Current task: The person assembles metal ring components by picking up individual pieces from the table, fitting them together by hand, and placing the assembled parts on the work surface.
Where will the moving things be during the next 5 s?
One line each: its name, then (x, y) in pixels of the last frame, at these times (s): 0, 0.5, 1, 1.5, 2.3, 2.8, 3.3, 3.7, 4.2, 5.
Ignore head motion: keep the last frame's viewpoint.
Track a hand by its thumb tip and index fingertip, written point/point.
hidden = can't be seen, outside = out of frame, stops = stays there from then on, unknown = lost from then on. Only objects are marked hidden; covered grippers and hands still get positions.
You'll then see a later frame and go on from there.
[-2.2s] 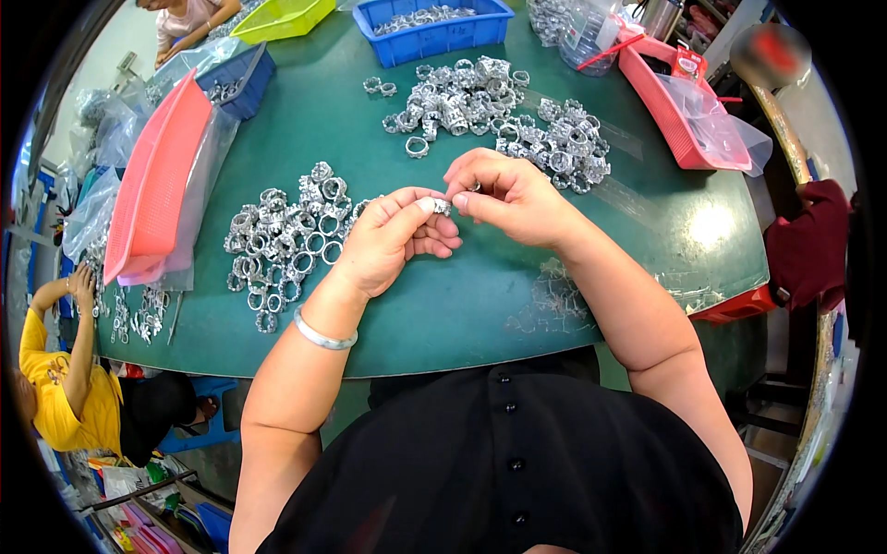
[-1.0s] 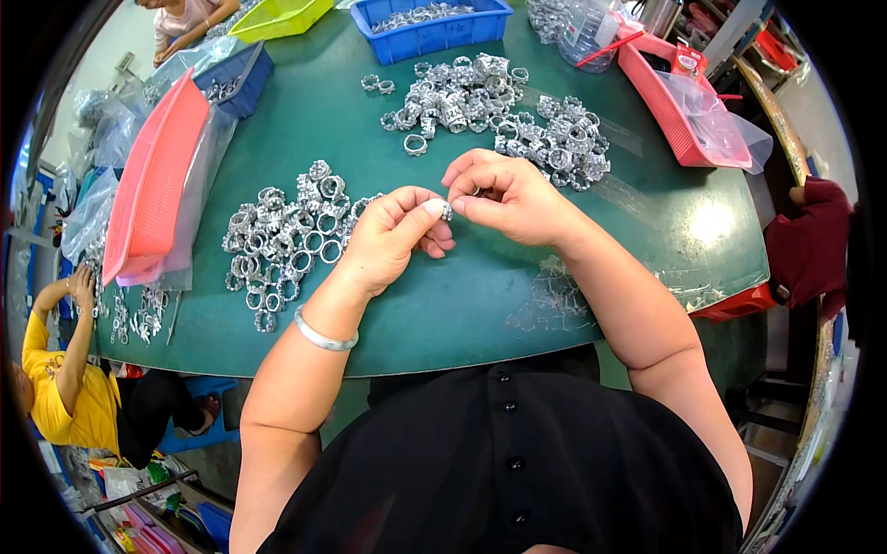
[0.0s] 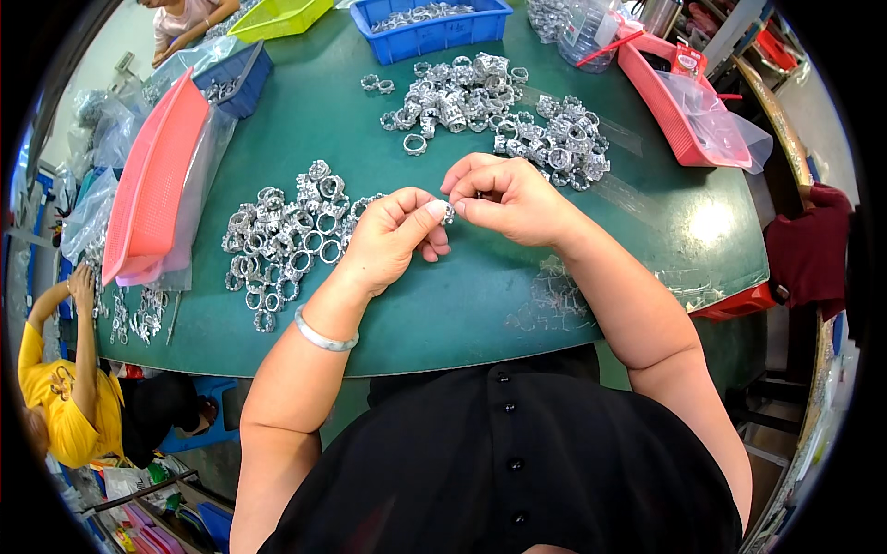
studded silver metal ring: (448, 213) (423, 196) (413, 226) (407, 216) (330, 341) (306, 385) (302, 375) (295, 368) (286, 358) (296, 355)
silver metal ring: (464, 186) (460, 185) (455, 189) (453, 177) (410, 229) (411, 232) (402, 242) (395, 253) stops
left hand: (438, 202)/(445, 215) (414, 191)/(431, 186) (421, 204)/(438, 194) (407, 188)/(435, 183) (320, 324)/(327, 316) (293, 369)/(302, 365) (283, 364)/(298, 345) (271, 366)/(278, 316) (272, 361)/(279, 314) (295, 359)/(289, 321)
right hand: (460, 208)/(455, 211) (464, 206)/(443, 170) (462, 208)/(443, 155) (464, 198)/(445, 153) (425, 238)/(416, 229) (427, 243)/(418, 236) (361, 303)/(341, 291) (296, 368)/(285, 360) (295, 360)/(297, 356) (299, 358)/(306, 353)

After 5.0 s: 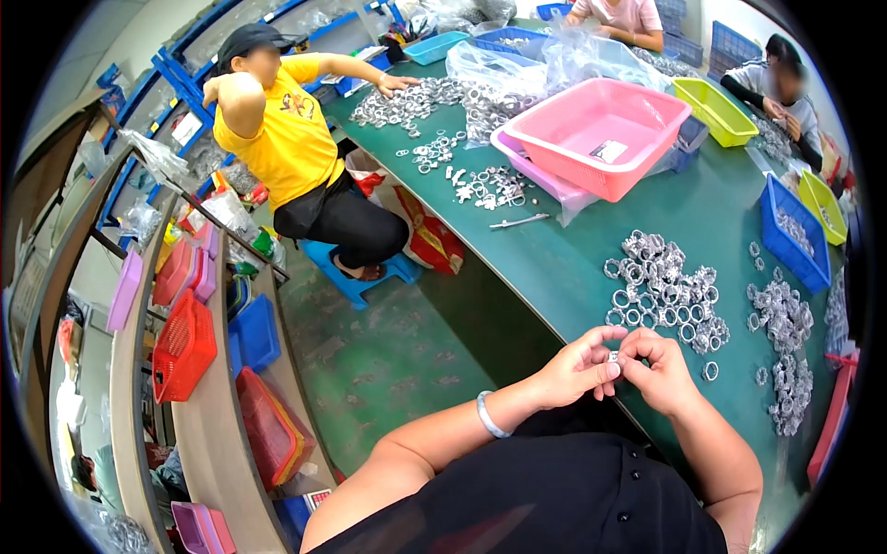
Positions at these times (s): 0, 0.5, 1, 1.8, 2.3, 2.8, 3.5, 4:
studded silver metal ring: (613, 357) (617, 335) (655, 362) (714, 413) (712, 421) (708, 424) (711, 415) (711, 406)
left hand: (617, 360)/(624, 332) (599, 318)/(627, 335) (645, 339)/(663, 367) (719, 387)/(707, 413) (715, 410)/(708, 412) (709, 421)/(707, 412) (706, 415)/(714, 403) (705, 405)/(713, 393)
right hand: (618, 362)/(621, 364) (649, 350)/(644, 349) (681, 386)/(678, 377) (718, 425)/(722, 407) (717, 431)/(719, 415) (714, 432)/(716, 418) (715, 427)/(719, 416) (712, 422)/(717, 416)

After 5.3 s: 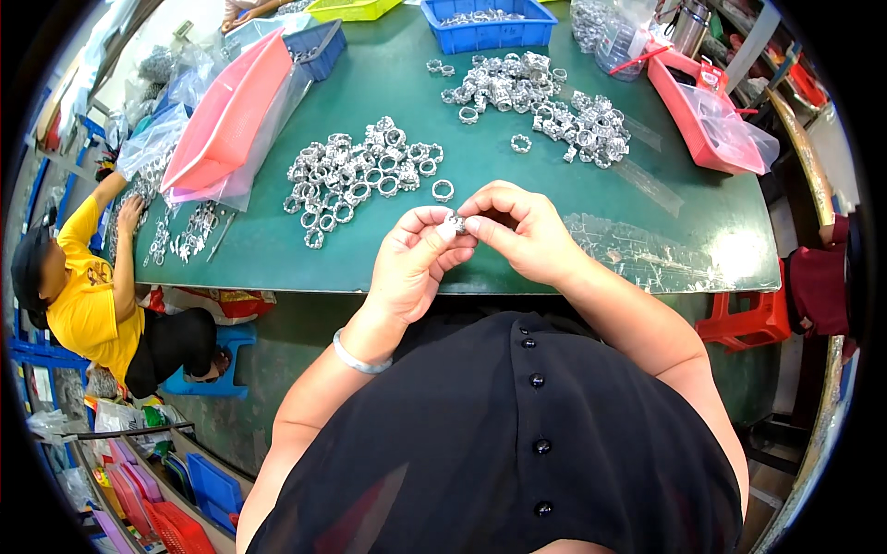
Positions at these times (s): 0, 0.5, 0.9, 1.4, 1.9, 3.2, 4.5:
studded silver metal ring: (456, 224) (449, 230) (447, 234) (447, 243) (443, 250) (310, 229) (184, 252)
left hand: (445, 223)/(450, 214) (450, 234)/(438, 224) (449, 243)/(435, 229) (451, 249)/(439, 237) (439, 251)/(433, 242) (304, 230)/(305, 215) (180, 250)/(182, 245)
right hand: (473, 224)/(465, 217) (469, 231)/(461, 226) (465, 232)/(457, 228) (465, 240)/(456, 240) (462, 245)/(455, 244) (459, 200)/(454, 197) (470, 212)/(464, 205)

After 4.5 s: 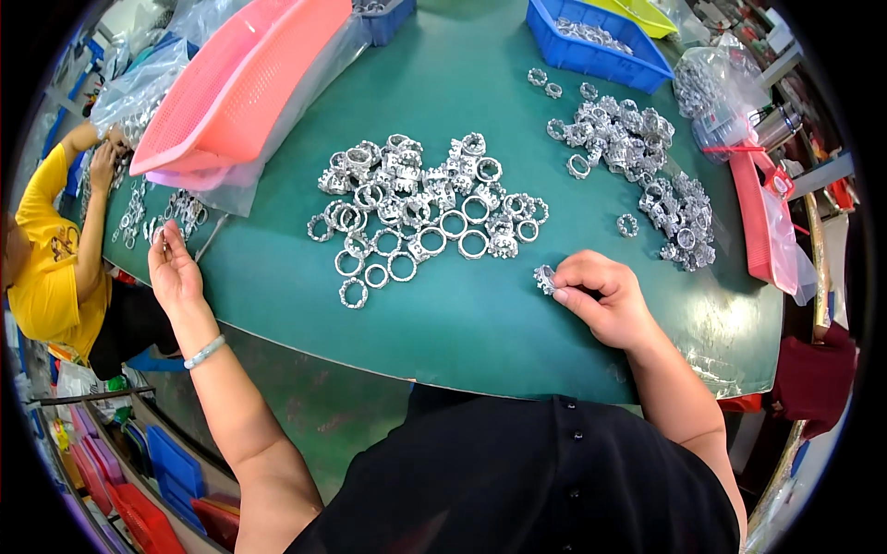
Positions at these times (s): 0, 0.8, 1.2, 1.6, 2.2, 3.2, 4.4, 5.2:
studded silver metal ring: (161, 237) (170, 232) (171, 228) (181, 222) (146, 252) hidden hidden hidden
silver metal ring: (546, 280) (549, 274) (549, 272) (557, 274) (552, 277) (547, 282) (529, 285) (537, 284)
left hand: (156, 233)/(160, 227) (161, 227)/(165, 219) (168, 226)/(169, 216) (179, 222)/(176, 210) (137, 251)/(136, 248) (126, 252)/(132, 241) (129, 226)/(130, 215) (130, 217)/(133, 207)
right hand: (561, 294)/(557, 285) (564, 289)/(560, 280) (565, 287)/(563, 278) (575, 284)/(574, 278) (569, 287)/(569, 280) (566, 292)/(561, 285) (564, 282)/(556, 273) (527, 268)/(513, 255)

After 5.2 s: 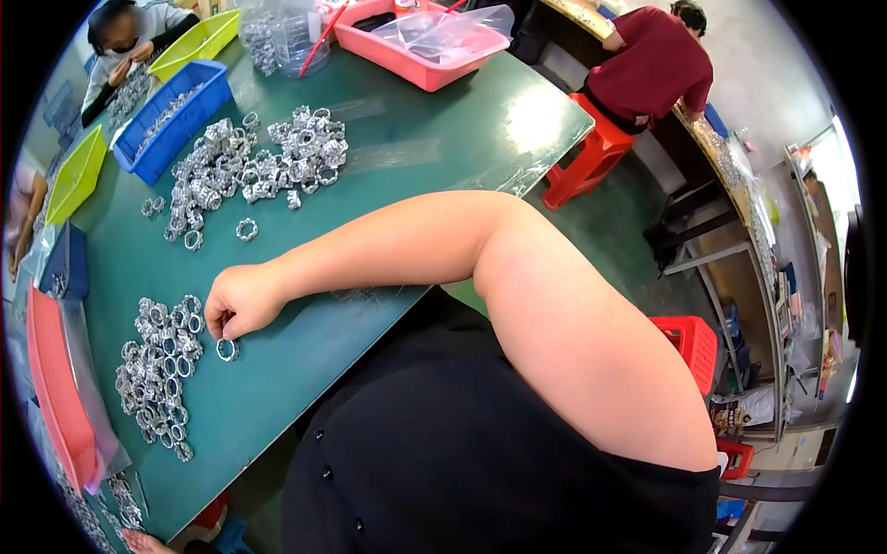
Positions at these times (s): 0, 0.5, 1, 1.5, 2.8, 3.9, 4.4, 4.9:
left hand: (114, 525)/(109, 519) (83, 459)/(98, 435) (560, 428)/(525, 378) (616, 302)/(590, 290) (556, 411)/(513, 367) (574, 411)/(512, 375) (577, 414)/(513, 377) (579, 414)/(533, 374)
right hand: (228, 338)/(218, 339) (229, 329)/(219, 327) (223, 339)/(213, 334) (245, 309)/(238, 309) (223, 334)/(213, 330) stops

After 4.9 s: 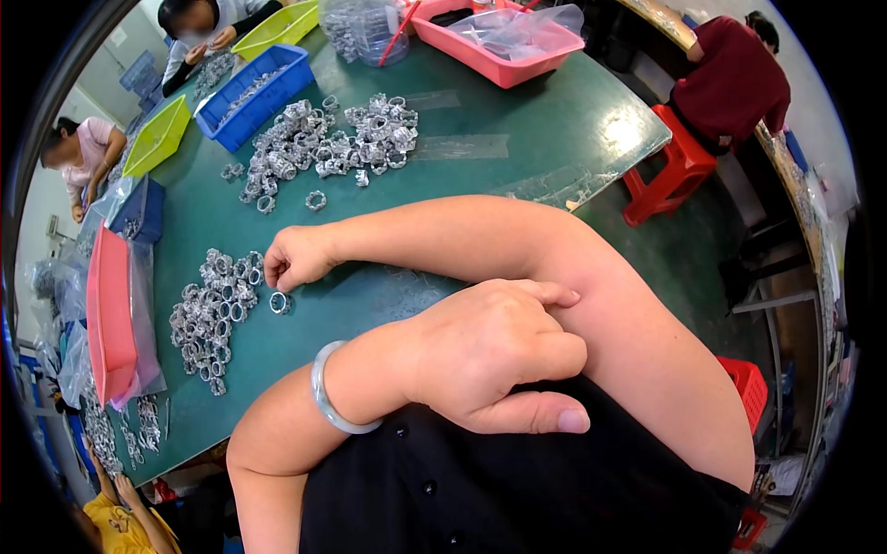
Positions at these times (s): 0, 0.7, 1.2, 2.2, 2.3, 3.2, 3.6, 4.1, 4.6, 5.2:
left hand: (573, 430)/(542, 378) (579, 443)/(545, 386) (562, 496)/(529, 414) (626, 492)/(581, 444) (621, 490)/(582, 444) (549, 168)/(578, 345) (264, 333)/(304, 354) (263, 341)/(278, 349) (299, 338)/(307, 330) (341, 430)/(329, 421)
right hand: (281, 292)/(272, 288) (280, 291)/(270, 287) (272, 296)/(265, 290) (255, 300)/(247, 295) (256, 292)/(246, 286) (248, 259)/(240, 254) (289, 218)/(280, 213) (267, 172)/(262, 170) (253, 155)/(253, 156) (223, 207)/(213, 209)

